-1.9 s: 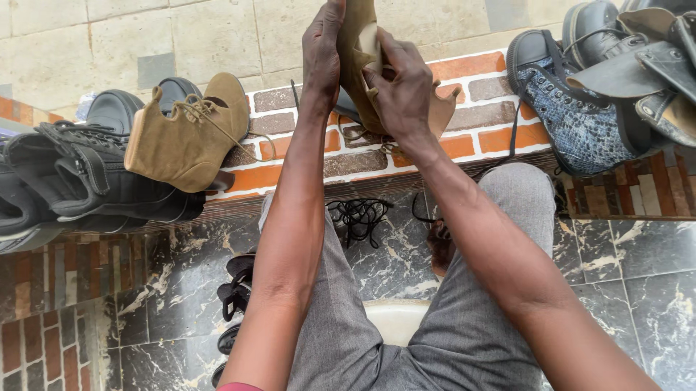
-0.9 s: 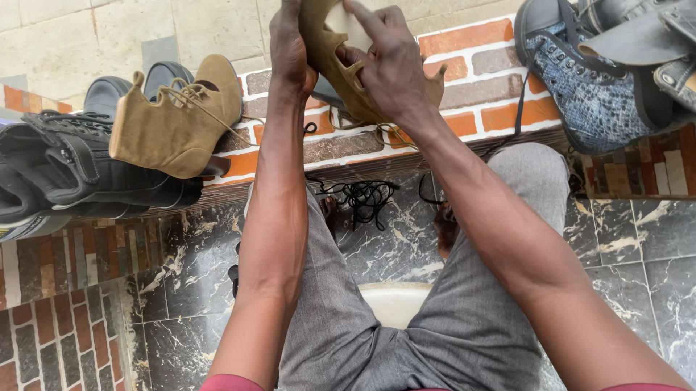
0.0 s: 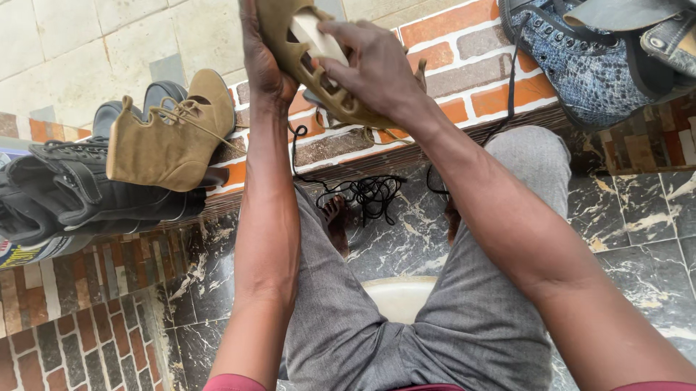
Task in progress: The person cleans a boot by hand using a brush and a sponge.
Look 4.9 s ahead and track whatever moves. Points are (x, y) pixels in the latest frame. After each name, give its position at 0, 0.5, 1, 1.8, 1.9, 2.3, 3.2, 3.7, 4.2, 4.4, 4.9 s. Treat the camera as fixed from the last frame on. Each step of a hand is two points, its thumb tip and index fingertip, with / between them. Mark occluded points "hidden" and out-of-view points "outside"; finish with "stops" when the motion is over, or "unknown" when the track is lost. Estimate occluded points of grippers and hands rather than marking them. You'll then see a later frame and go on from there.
cream-backed shoe brush: (320, 41) (332, 73) (337, 80) (330, 43) (320, 42) (321, 44) (330, 51) (328, 60) (329, 72) (353, 100) (351, 98)
left hand: (245, 11)/outside (232, 9)/outside (249, 7)/outside (251, 3)/outside (252, 2)/outside (254, 5)/(291, 6) (246, 14)/(283, 3) (248, 20)/(285, 7) (243, 23)/(280, 1) (240, 21)/(281, 0) (233, 17)/outside
right hand: (319, 66)/(322, 24) (343, 93)/(343, 63) (342, 89)/(344, 71) (318, 70)/(313, 19) (316, 78)/(317, 32) (318, 68)/(318, 23) (334, 79)/(332, 44) (333, 85)/(334, 53) (335, 93)/(335, 69) (360, 101)/(363, 99) (353, 114)/(355, 84)

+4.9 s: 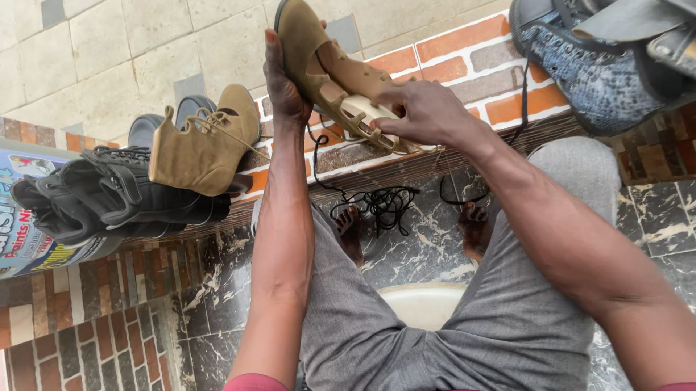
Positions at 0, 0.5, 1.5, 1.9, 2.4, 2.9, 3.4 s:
tan suede heeled boot: (332, 78) (328, 87) (339, 98) (343, 104) (343, 99) (343, 100) (349, 102)
cream-backed shoe brush: (370, 115) (337, 86) (349, 107) (349, 87) (351, 88) (348, 87) (356, 93)
left hand: (266, 42)/(307, 21) (268, 42)/(313, 23) (289, 44)/(317, 41) (290, 47)/(317, 40) (292, 47)/(319, 39) (296, 49)/(326, 50) (304, 50)/(336, 48)
right hand: (371, 130)/(373, 103) (333, 115)/(326, 76) (354, 133)/(340, 95) (350, 105)/(349, 71) (344, 113)/(354, 76) (353, 110)/(354, 81) (359, 114)/(362, 94)

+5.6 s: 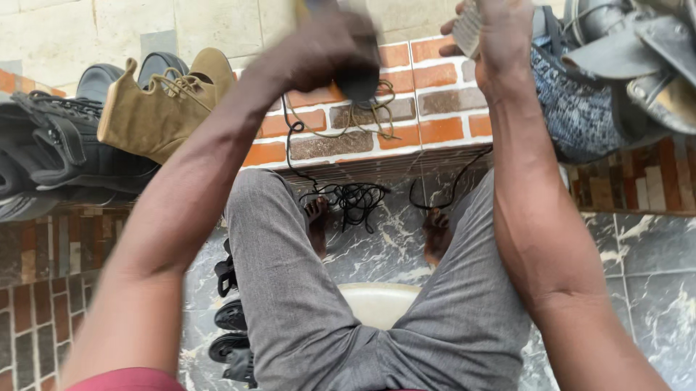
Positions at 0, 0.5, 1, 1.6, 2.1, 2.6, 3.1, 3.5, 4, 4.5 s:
tan suede heeled boot: (346, 49) (309, 29) (285, 57) (304, 41) (319, 27) (329, 33) (328, 28) (322, 32) (324, 41) (317, 40)
cream-backed shoe brush: (469, 30) (427, 30) (407, 69) (418, 41) (424, 19) (426, 33) (393, 44) (331, 29) (335, 36) (331, 49)
left hand: (341, 41)/(371, 34) (261, 49)/(228, 11) (162, 43)/(187, 8) (180, 44)/outside (231, 41)/(266, 26) (278, 23)/(302, 5) (262, 5)/outside (273, 4)/outside outside (274, 1)/outside
right hand: outside (398, 23)/(404, 21) (378, 107)/(383, 85) (380, 60)/(392, 45) (369, 10)/(398, 6) (371, 32)/(398, 20) (381, 62)/outside (322, 56)/(343, 23) (319, 73)/(317, 34) (322, 84)/(315, 52)

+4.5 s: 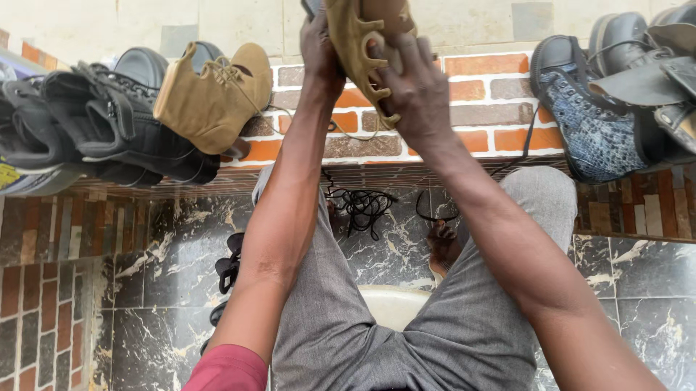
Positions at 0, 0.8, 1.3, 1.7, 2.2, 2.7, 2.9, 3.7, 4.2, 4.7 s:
tan suede heeled boot: (364, 49) (351, 38) (352, 46) (344, 44) (348, 45) (350, 46) (353, 50) (347, 47) (360, 44) (353, 46)
cream-backed shoe brush: (389, 56) (401, 96) (380, 101) (371, 107) (374, 92) (377, 76) (382, 81) (399, 102) (391, 104) hidden
left hand: (332, 8)/(346, 3) (326, 13)/(337, 6) (318, 14)/(326, 3) (311, 6)/outside outside (319, 4)/outside (317, 0)/outside (326, 19)/(325, 11) (336, 23)/(339, 18) (335, 24)/(338, 24)
right hand: (372, 88)/(375, 57) (387, 103)/(388, 81) (371, 91)/(368, 81) (360, 94)/(365, 72) (361, 77)/(356, 54) (370, 99)/(378, 64) (361, 90)/(361, 61) (392, 104)/(398, 92) (376, 92)/(382, 74) (368, 87)/(378, 76)

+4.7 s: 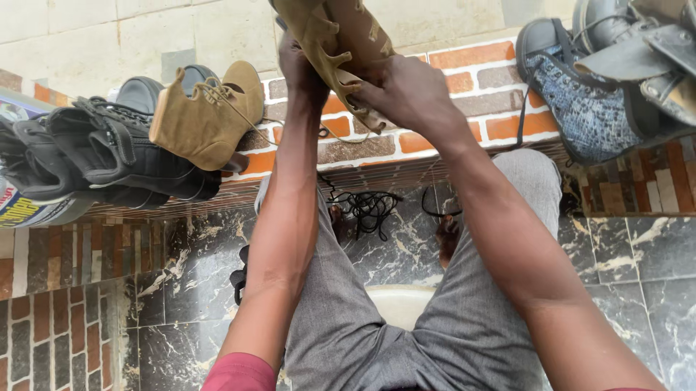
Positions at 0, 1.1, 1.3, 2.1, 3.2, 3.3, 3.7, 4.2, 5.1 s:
tan suede heeled boot: (337, 49) (321, 49) (315, 39) (328, 43) (435, 15) (480, 13) (501, 16) (476, 23) (403, 59)
cream-backed shoe brush: hidden (394, 70) (359, 65) (468, 27) (491, 16) (516, 8) (545, 6) (513, 31) (460, 76)
tan shoelace: (357, 138) (357, 138) (357, 138) (357, 138) (357, 138) (357, 138) (405, 106) (312, 114) (299, 108)
left hand: (318, 30)/(321, 30) (274, 9)/(288, 6) (287, 13)/(290, 4) (262, 5)/outside (346, 23)/(331, 31) (356, 30)/(337, 34) (431, 122)/(428, 69) (303, 90)/(303, 89) (348, 64)/(326, 50)
right hand: (351, 88)/(361, 76) (383, 95)/(398, 70) (352, 83)/(367, 51) (446, 60)/outside (448, 57)/(496, 2) (458, 37)/outside (481, 26)/outside (459, 54)/(518, 7) (442, 107)/(466, 53)

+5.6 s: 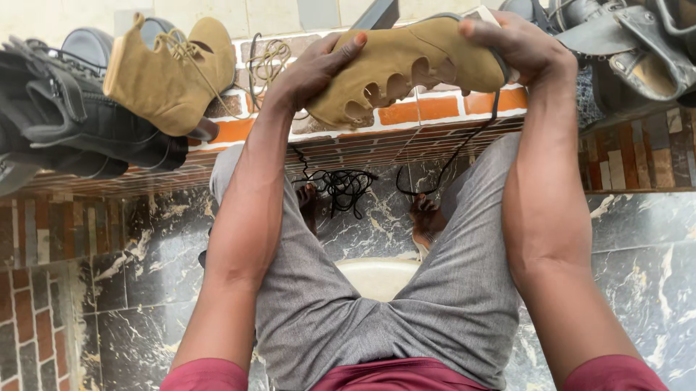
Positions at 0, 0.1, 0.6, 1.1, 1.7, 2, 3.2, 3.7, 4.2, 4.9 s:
tan suede heeled boot: (405, 67) (402, 52) (405, 74) (397, 76) (408, 86) (410, 81) (387, 61) (387, 61) (389, 73) (387, 74)
cream-backed shoe brush: (485, 22) (497, 61) (454, 56) (446, 52) (414, 37) (416, 53) (388, 27) (396, 22) (394, 34) (392, 39)
left hand: (355, 39)/(362, 47) (353, 39)/(368, 56) (375, 63)/(377, 82) (382, 44)/(381, 22) (382, 40)/(372, 27) (382, 42)/(361, 25) (354, 1)/(390, 1) (357, 2)/(393, 10) (357, 4)/(390, 10) (353, 8)/(380, 10)
right hand: (468, 29)/(454, 28) (474, 3)/(454, 28) (443, 2)/outside (432, 16)/outside (401, 34)/(429, 18) (411, 73)/(437, 65) (386, 75)/(394, 15) (390, 60)/(401, 19) (405, 79)/outside (385, 64)/(406, 11)

